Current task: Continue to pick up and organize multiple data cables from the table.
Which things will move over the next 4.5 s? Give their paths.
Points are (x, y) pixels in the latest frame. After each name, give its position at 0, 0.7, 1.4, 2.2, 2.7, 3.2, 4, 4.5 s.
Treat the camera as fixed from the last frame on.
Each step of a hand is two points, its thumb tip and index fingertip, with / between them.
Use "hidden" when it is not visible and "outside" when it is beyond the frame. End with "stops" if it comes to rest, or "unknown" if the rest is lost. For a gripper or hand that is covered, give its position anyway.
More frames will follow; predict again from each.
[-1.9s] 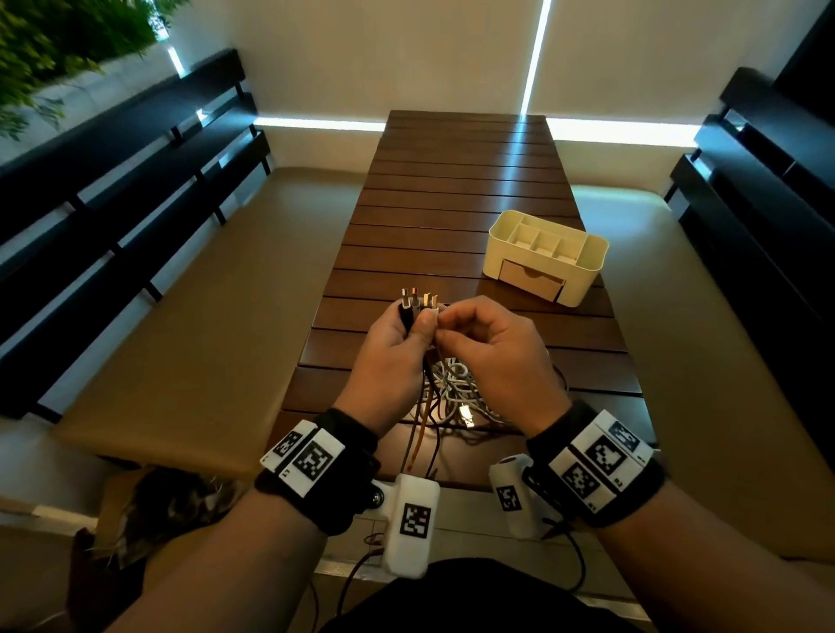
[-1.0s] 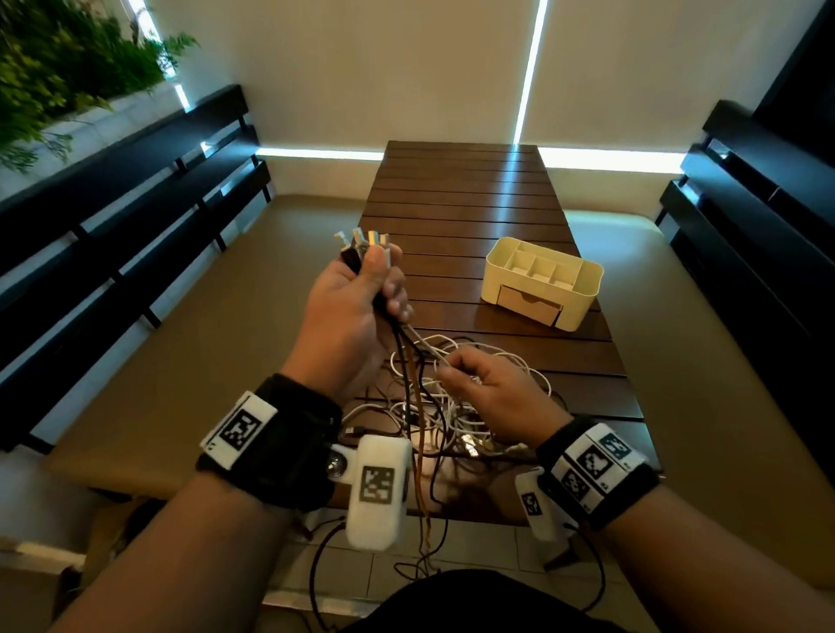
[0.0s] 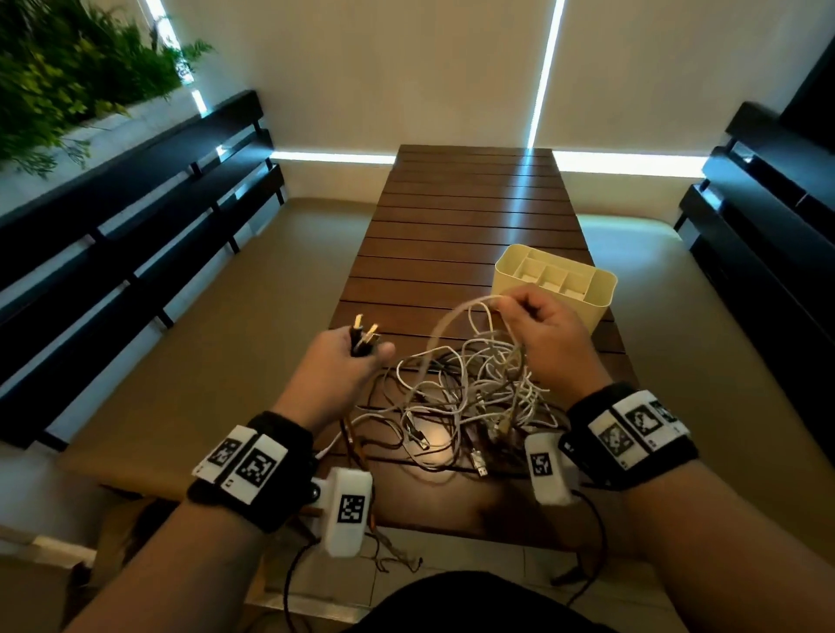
bundle of data cables with plugs: (361, 341) (420, 332) (359, 323) (364, 321) (406, 344) (344, 323) (406, 335) (325, 315)
tangled pile of cables: (472, 395) (469, 411) (465, 403) (465, 398) (446, 415) (460, 404) (453, 411) (467, 397)
white data cable: (450, 317) (460, 337) (421, 344) (438, 303) (436, 343) (433, 310) (438, 332) (420, 320)
left hand: (393, 345)/(380, 360) (453, 331)/(441, 351) (385, 318)/(386, 321) (392, 318)/(383, 339) (433, 346)/(420, 360) (378, 318)/(372, 343) (436, 339)/(416, 360) (358, 311)/(348, 336)
right hand: (499, 299)/(488, 311) (461, 350)/(463, 365) (469, 353)/(464, 359) (482, 321)/(477, 338) (439, 348)/(435, 350) (477, 328)/(475, 346) (443, 333)/(435, 332) (490, 307)/(481, 318)

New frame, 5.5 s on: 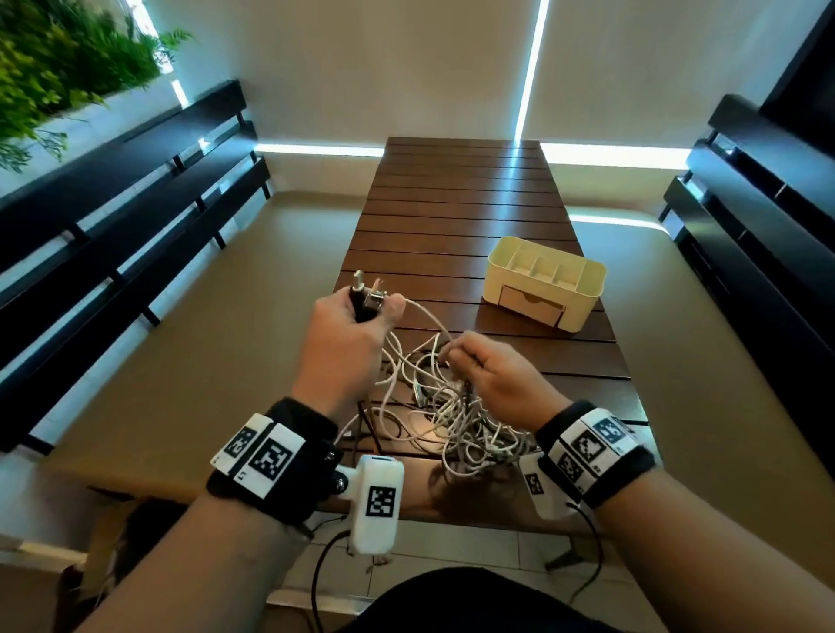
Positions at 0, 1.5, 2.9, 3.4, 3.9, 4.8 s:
bundle of data cables with plugs: (365, 303) (319, 359) (306, 407) (303, 413) (275, 411) (314, 383)
black USB cable: hidden hidden hidden hidden (355, 435) (338, 337)
white data cable: (429, 315) (387, 353) hidden hidden hidden hidden
left hand: (399, 294)/(383, 325) (350, 358)/(338, 382) (328, 395)/(330, 409) (328, 417)/(336, 416) (295, 402)/(301, 415) (338, 379)/(345, 372)
right hand: (451, 353)/(440, 361) (448, 417)/(452, 429) (355, 436)/(343, 368) (330, 427)/(290, 380) (367, 450)/(363, 442) (323, 362)/(324, 357)

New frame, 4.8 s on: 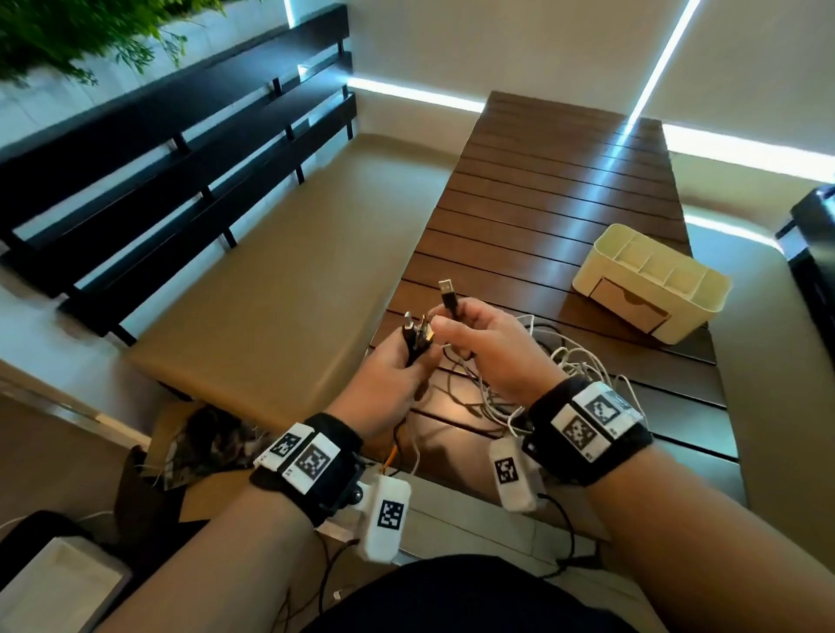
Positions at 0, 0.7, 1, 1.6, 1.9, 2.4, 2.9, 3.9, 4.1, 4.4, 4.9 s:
bundle of data cables with plugs: (415, 342) (459, 344) (477, 348) (511, 368) (510, 350) (489, 309) (503, 303) (506, 310) (506, 316) (510, 318) (475, 279)
black USB cable: (450, 300) (486, 298) (524, 302) (536, 317) (557, 304) (579, 297) (526, 311) hidden hidden hidden hidden
left hand: (440, 344)/(448, 337) (491, 348)/(485, 360) (502, 357)/(502, 369) (547, 369)/(544, 379) (533, 352)/(531, 368) (507, 310)/(522, 318) (510, 301)/(524, 297) (529, 316)/(542, 326) (531, 324)/(542, 326) (524, 327)/(537, 333) (488, 278)/(503, 285)
right hand: (431, 323)/(430, 318) (481, 332)/(463, 312) (507, 326)/(493, 316) (519, 342)/(514, 342) (541, 326)/(529, 329) (587, 306)/(558, 306) (536, 317)/(530, 309) (533, 301)/(524, 295) (533, 312)/(530, 309) (542, 294)/(535, 287) (502, 345)/(491, 327)

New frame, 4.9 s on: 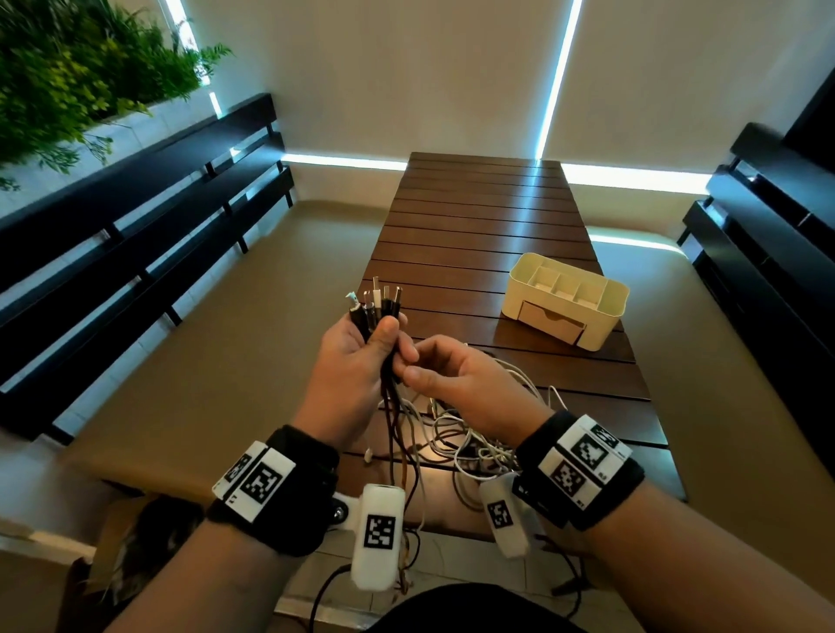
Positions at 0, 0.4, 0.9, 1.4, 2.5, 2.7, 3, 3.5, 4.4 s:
bundle of data cables with plugs: (377, 320) (339, 295) (302, 292) (350, 341) (282, 411) (307, 403) (322, 398) (319, 403) (369, 342)
black USB cable: hidden (399, 369) (399, 347) hidden hidden hidden hidden hidden hidden
white data cable: hidden hidden hidden hidden hidden hidden hidden (419, 370) (420, 320)
left hand: (388, 318)/(403, 322) (349, 285)/(368, 291) (309, 289)/(331, 300) (364, 340)/(380, 350) (294, 408)/(306, 418) (318, 403)/(329, 411) (332, 401)/(344, 410) (328, 405)/(339, 412) (380, 345)/(394, 345)
right hand: (408, 374)/(402, 360) (410, 380)/(421, 394) (472, 346)/(461, 356) (382, 464)/(373, 364) (430, 454)/(429, 453) (455, 448)/(458, 433) (439, 383)/(439, 384) (427, 390)/(414, 380) (428, 336)/(431, 325)

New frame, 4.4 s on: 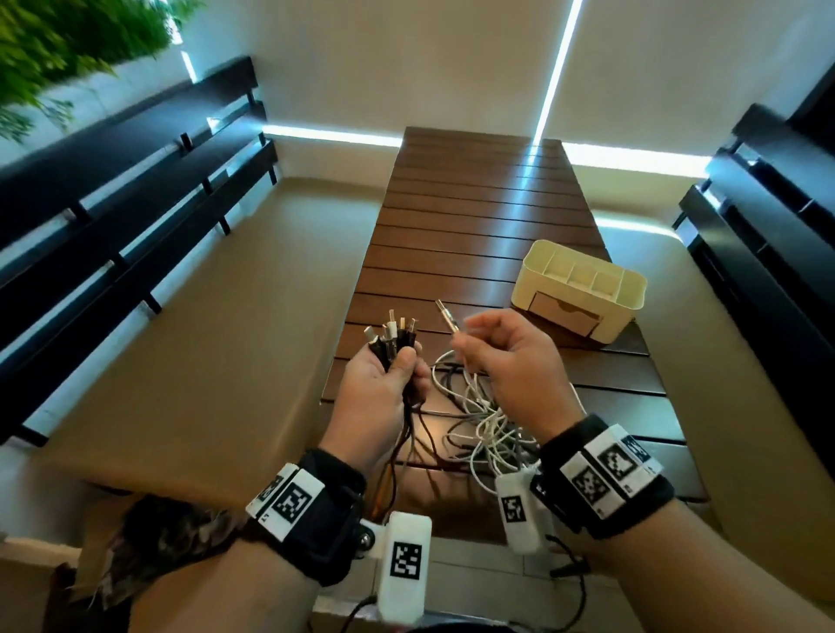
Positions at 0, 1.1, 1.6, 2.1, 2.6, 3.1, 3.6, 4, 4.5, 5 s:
bundle of data cables with plugs: (393, 347) (453, 354) (410, 282) (413, 287) (422, 309) (454, 312) (415, 373) (381, 333) (455, 325) (402, 338)
tangled pile of cables: (489, 418) (489, 418) (489, 418) (508, 384) (496, 424) (496, 435) (501, 432) (482, 435) (496, 440) (503, 427)
white data cable: (450, 322) (476, 350) (469, 368) (490, 308) (501, 324) (497, 315) (494, 313) (456, 346) (491, 332) (491, 293)
left hand: (405, 350)/(421, 350) (474, 356)/(493, 347) (431, 283)/(457, 280) (429, 291)/(453, 292) (477, 317)/(459, 320) (503, 315)/(497, 335) (444, 378)/(439, 395) (419, 327)/(420, 348) (501, 337)/(482, 359) (436, 341)/(436, 358)
right hand: (459, 340)/(463, 328) (490, 365)/(481, 347) (478, 393)/(474, 403) (534, 259)/(528, 268) (521, 294)/(526, 301) (496, 322)/(500, 335) (540, 268)/(545, 281) (494, 340)/(501, 348) (497, 328)/(496, 339) (548, 246)/(545, 265)

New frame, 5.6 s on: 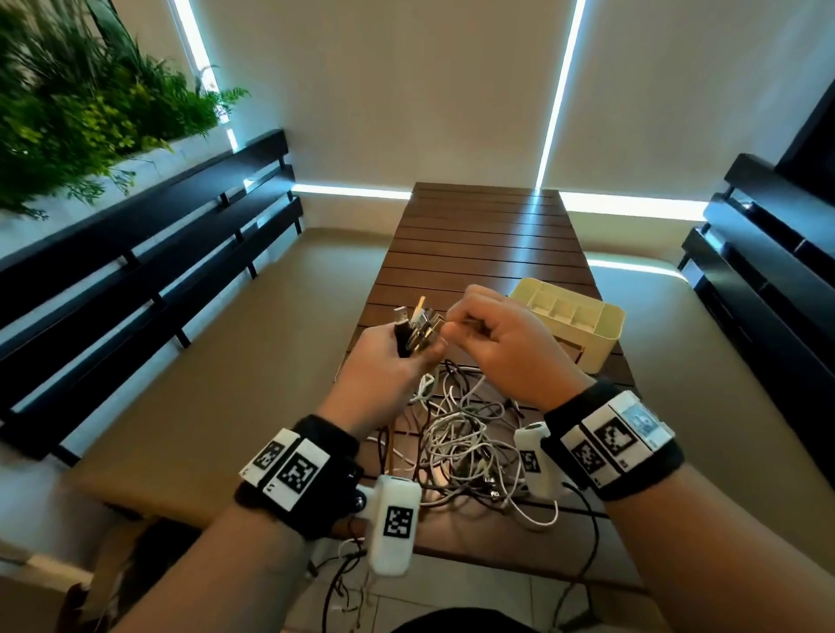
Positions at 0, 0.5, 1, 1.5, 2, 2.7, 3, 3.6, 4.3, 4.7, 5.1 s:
bundle of data cables with plugs: (416, 333) (343, 310) (339, 336) (414, 342) (336, 312) (409, 345) (354, 296) (357, 335) (301, 329) (262, 351) (323, 359)
tangled pile of cables: (463, 441) (453, 435) (463, 429) (464, 437) (464, 436) (471, 437) (467, 442) (473, 440) (438, 455) (423, 442) (423, 442)
white data cable: (441, 326) (431, 304) (407, 303) (448, 338) (424, 288) (437, 348) (439, 335) (403, 374) (375, 394) (308, 436) hidden
left hand: (451, 343)/(432, 362) (374, 315)/(373, 335) (367, 336)/(366, 358) (440, 354)/(420, 370) (364, 317)/(361, 334) (438, 354)/(423, 374) (393, 300)/(388, 320) (386, 337)/(385, 347) (337, 328)/(334, 346) (295, 348)/(295, 353) (345, 351)/(359, 366)
right hand: (446, 328)/(448, 335) (473, 330)/(467, 353) (455, 329)/(454, 346) (442, 342)/(443, 350) (471, 338)/(465, 346) (444, 345)/(441, 349) (456, 379)/(455, 394) (440, 367)/(437, 378) (438, 409)/(429, 413) (440, 558)/(471, 573) (335, 491)/(336, 461)

